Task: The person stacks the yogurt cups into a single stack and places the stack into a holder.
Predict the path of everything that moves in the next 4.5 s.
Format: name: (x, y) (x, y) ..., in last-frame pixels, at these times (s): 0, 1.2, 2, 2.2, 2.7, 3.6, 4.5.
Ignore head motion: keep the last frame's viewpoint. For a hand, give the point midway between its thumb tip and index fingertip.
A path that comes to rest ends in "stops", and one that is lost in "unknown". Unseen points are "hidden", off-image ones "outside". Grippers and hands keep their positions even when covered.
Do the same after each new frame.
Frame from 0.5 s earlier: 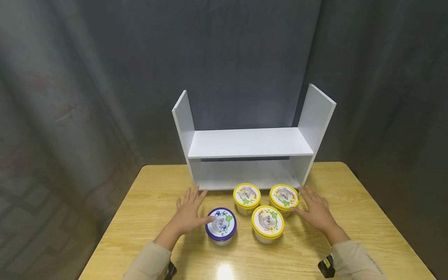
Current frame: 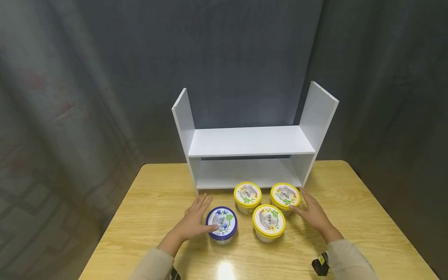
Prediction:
yogurt cup with blue lid: (222, 225) (222, 224) (222, 224) (222, 224) (222, 225) (230, 206) (248, 190)
left hand: (217, 215) (222, 225) (221, 226) (221, 226) (221, 227) (229, 207) (247, 188)

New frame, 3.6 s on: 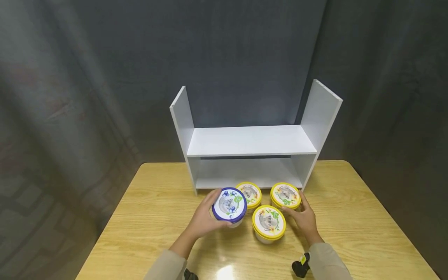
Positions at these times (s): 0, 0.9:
yogurt cup with blue lid: (230, 207) (247, 191)
left hand: (228, 208) (247, 189)

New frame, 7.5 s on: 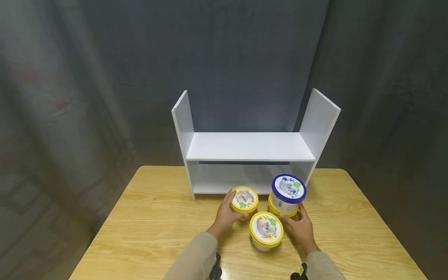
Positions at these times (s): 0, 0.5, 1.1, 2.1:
yogurt cup with yellow lid: (244, 202) (243, 198) (247, 191) (270, 176)
left hand: (244, 204) (243, 199) (248, 192) (270, 175)

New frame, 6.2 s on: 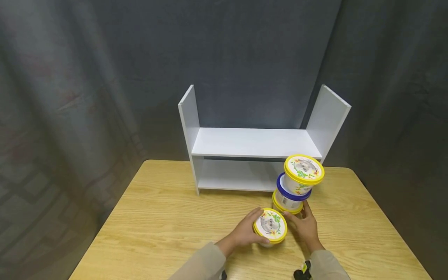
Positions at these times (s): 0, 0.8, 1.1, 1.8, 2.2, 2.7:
yogurt cup with yellow lid: (270, 227) (270, 227) (268, 224) (271, 210) (280, 205) (291, 188)
left hand: (270, 228) (270, 229) (267, 224) (270, 210) (277, 204) (287, 187)

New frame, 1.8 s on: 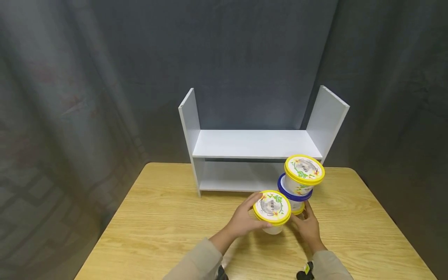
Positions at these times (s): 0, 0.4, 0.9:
yogurt cup with yellow lid: (272, 211) (280, 205) (291, 188)
yogurt cup with yellow lid: (296, 212) (289, 214) (281, 217)
left hand: (271, 211) (277, 204) (286, 187)

